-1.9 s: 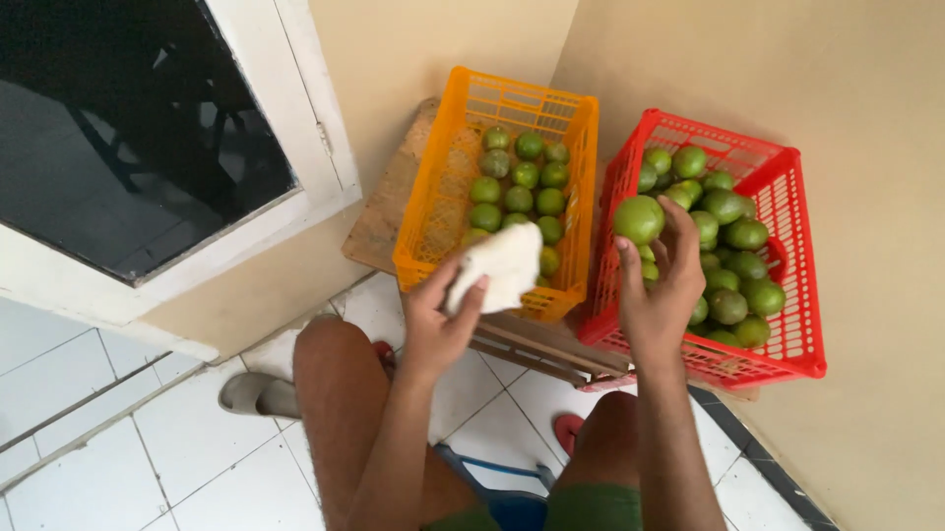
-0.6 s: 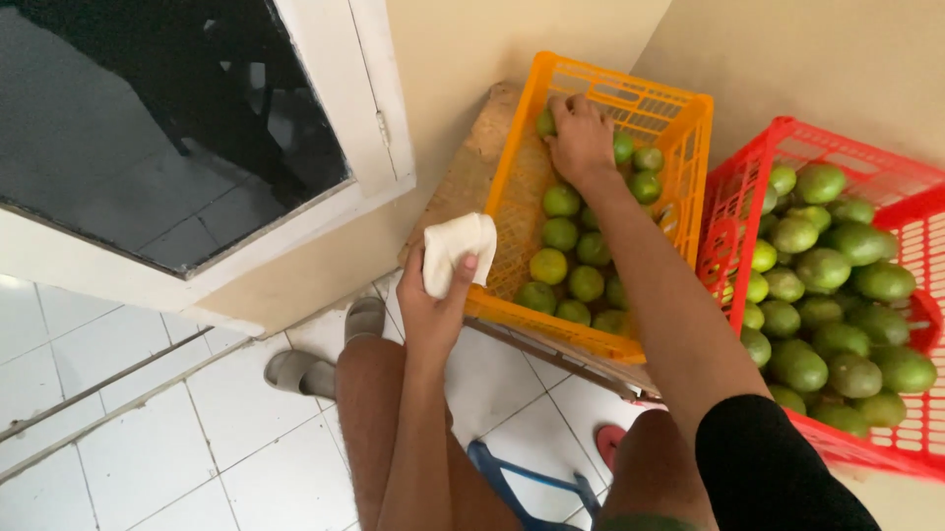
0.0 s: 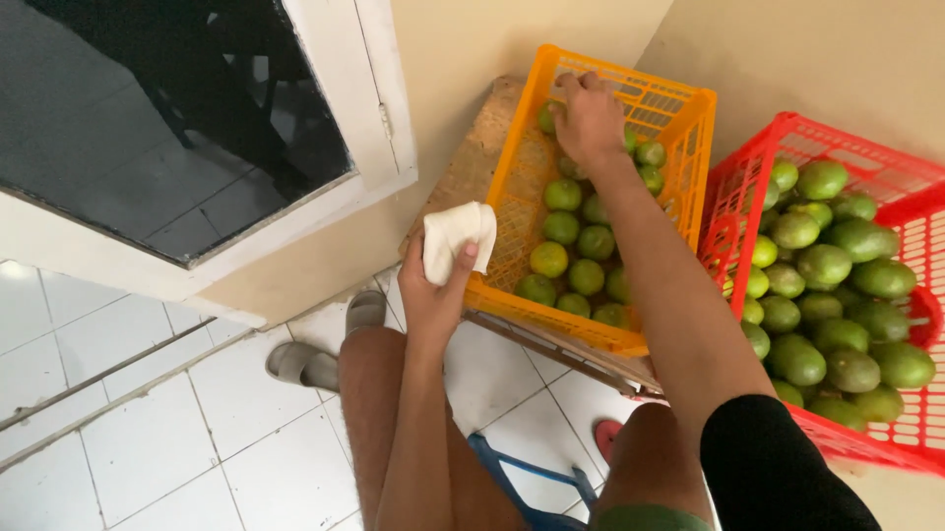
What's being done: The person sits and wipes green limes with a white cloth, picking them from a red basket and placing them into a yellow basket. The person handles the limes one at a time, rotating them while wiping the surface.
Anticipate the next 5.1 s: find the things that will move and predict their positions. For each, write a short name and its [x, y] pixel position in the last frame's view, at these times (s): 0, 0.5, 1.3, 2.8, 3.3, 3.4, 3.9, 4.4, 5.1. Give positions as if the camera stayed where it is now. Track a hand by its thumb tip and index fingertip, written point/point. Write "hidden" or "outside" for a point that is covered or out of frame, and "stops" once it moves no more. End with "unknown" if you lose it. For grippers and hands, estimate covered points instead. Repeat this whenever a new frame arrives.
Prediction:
white cloth: [458, 239] [453, 240] [526, 285] [651, 307] [704, 309] [696, 304] [711, 309] [682, 296] [645, 283]
dark green lime: [856, 239] [856, 239] [850, 236] [686, 311] hidden hidden hidden [699, 302] [699, 300]
left hand: [472, 243]/[447, 217] [463, 244]/[442, 220] [527, 293]/[501, 272] [660, 330]/[652, 273] [682, 351]/[717, 313] [674, 342]/[702, 300] [677, 343]/[723, 311] [658, 326]/[684, 276] [657, 291]/[653, 246]
right hand: [554, 106]/[561, 82] [673, 166]/[674, 136] [794, 274]/[820, 235] [674, 336]/[686, 278] [688, 331]/[708, 265] [688, 331]/[702, 272] [687, 330]/[707, 268] [684, 329]/[708, 269] [680, 328]/[698, 275]

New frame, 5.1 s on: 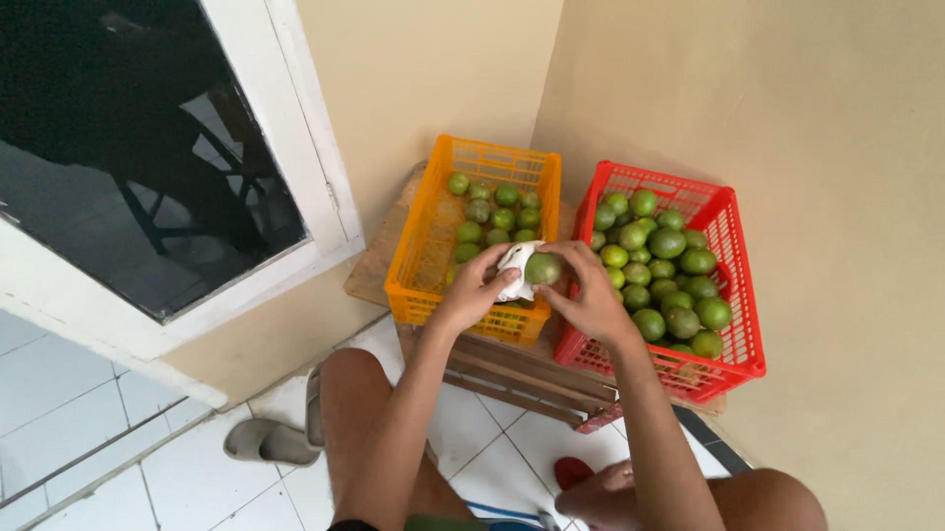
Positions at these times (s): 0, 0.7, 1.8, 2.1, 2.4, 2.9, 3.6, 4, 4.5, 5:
white cloth: [515, 270] [519, 269] [538, 244] [549, 251] [550, 265] [553, 261] [529, 257] [550, 271] [555, 277] [550, 254]
dark green lime: [543, 268] [549, 267] [558, 264] hidden hidden hidden [555, 265] [570, 250] [556, 258] [570, 260]
left hand: [521, 271]/[518, 245] [522, 270]/[517, 246] [539, 266]/[546, 235] [545, 285]/[571, 260] [539, 290]/[571, 265] [537, 281]/[572, 262] [529, 258]/[525, 234] [543, 248]/[550, 235] [558, 266]/[551, 236] [547, 270]/[551, 231]
right hand: [536, 291]/[536, 250] [540, 288]/[545, 246] [550, 280]/[555, 244] [555, 286]/[554, 248] [556, 288]/[558, 242] [554, 284]/[554, 239] [550, 286]/[563, 242] [562, 266]/[576, 229] [546, 282]/[562, 238] [556, 277]/[575, 242]

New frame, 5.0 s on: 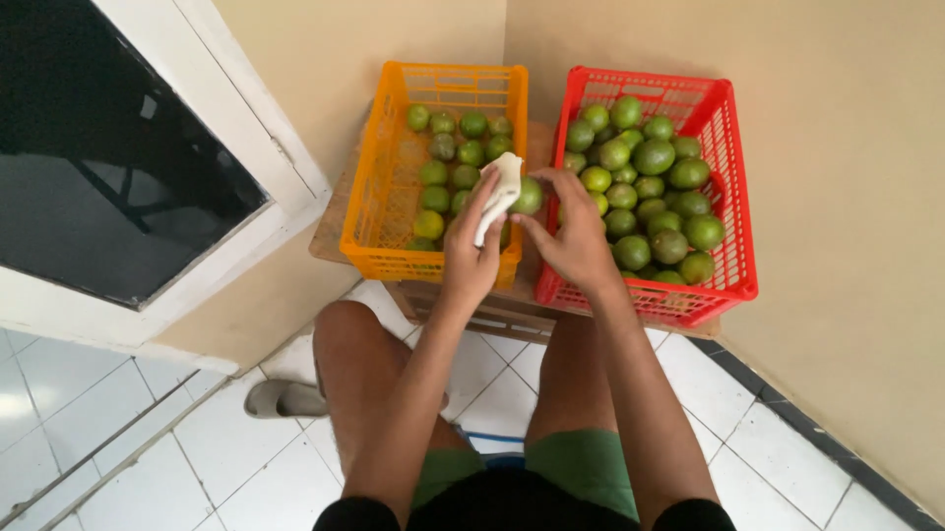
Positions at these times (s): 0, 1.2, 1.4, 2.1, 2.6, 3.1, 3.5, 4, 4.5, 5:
white cloth: [499, 192] [499, 233] [491, 244] [503, 246] [509, 245] [523, 239] [521, 244] [517, 241] [523, 245] [529, 243]
dark green lime: [526, 195] [532, 239] [520, 254] [539, 253] [548, 239] [559, 244] [562, 245] [553, 244] [563, 242] [565, 245]
left hand: [499, 211]/[496, 165] [496, 255]/[492, 211] [490, 266]/[483, 221] [502, 269]/[494, 227] [509, 262]/[498, 228] [517, 265]/[517, 218] [517, 266]/[513, 220] [513, 264]/[508, 219] [518, 270]/[518, 226] [524, 270]/[529, 227]
right hand: [513, 216]/[529, 173] [516, 261]/[549, 211] [512, 278]/[529, 233] [527, 271]/[553, 227] [539, 259]/[570, 218] [540, 263]/[582, 218] [549, 259]/[579, 219] [537, 264]/[578, 217] [549, 257]/[578, 219] [554, 263]/[577, 224]

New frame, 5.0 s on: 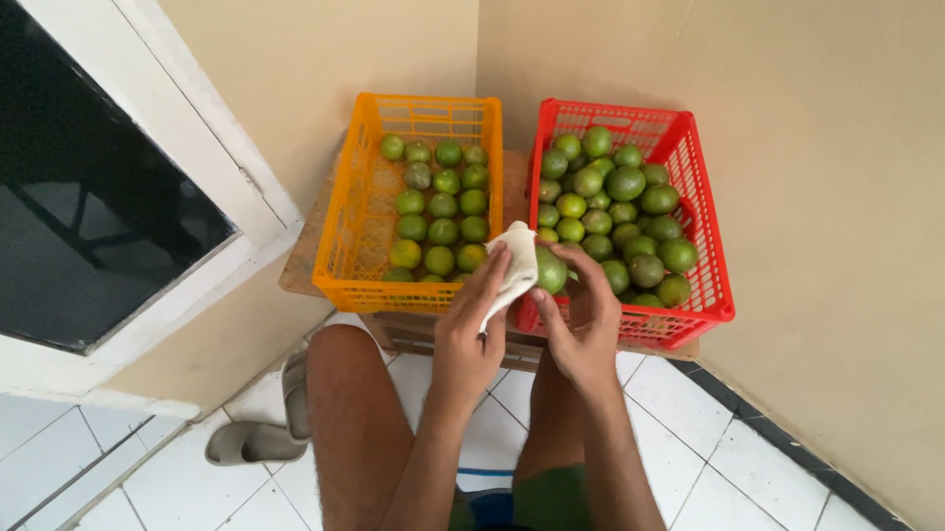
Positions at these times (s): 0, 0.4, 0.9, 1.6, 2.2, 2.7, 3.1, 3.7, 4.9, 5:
white cloth: [511, 268] [497, 267] [526, 270] [547, 270] [546, 272] [542, 273] [517, 264] [526, 267] [546, 286] [529, 278]
dark green lime: [546, 270] [523, 280] [526, 295] [507, 276] [505, 274] [511, 283] [488, 267] [494, 266] [498, 277] [492, 278]
left hand: [506, 296]/[511, 253] [513, 303]/[502, 244] [542, 325]/[522, 268] [525, 301]/[498, 242] [521, 296]/[492, 240] [526, 306]/[506, 249] [502, 284]/[492, 237] [508, 287]/[488, 240] [510, 296]/[488, 253] [511, 301]/[485, 254]
right hand: [536, 288]/[557, 249] [527, 302]/[547, 261] [544, 285]/[541, 250] [538, 291]/[553, 247] [555, 287]/[544, 242] [555, 284]/[537, 260] [494, 285]/[504, 238] [516, 281]/[510, 251] [533, 295]/[528, 276] [521, 290]/[518, 263]

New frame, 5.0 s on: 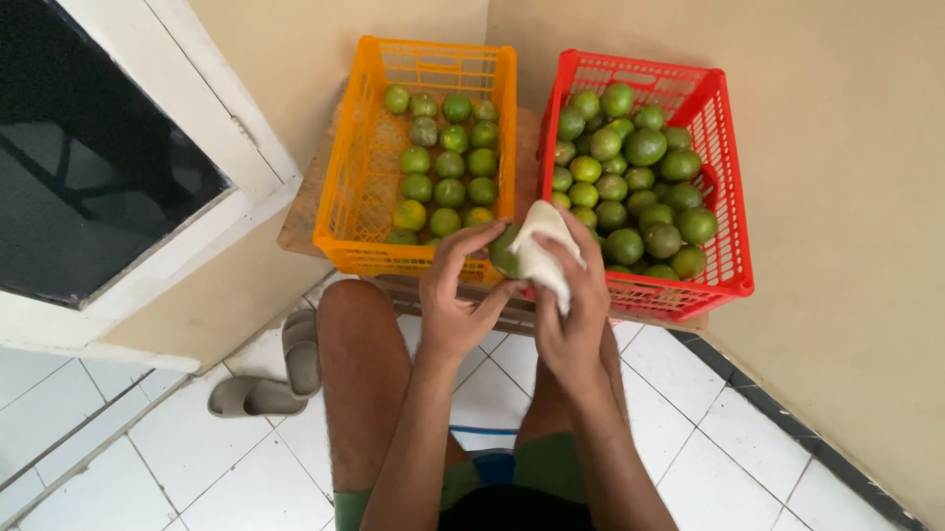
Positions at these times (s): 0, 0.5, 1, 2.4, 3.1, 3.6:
left hand: [525, 275]/[500, 225] [518, 272]/[495, 220] [528, 273]/[505, 217] [526, 273]/[495, 219] [522, 269]/[470, 229] [508, 269]/[483, 228]
right hand: [537, 265]/[535, 236] [526, 280]/[526, 260] [549, 274]/[554, 232] [552, 268]/[556, 232] [553, 255]/[561, 220] [538, 254]/[542, 219]

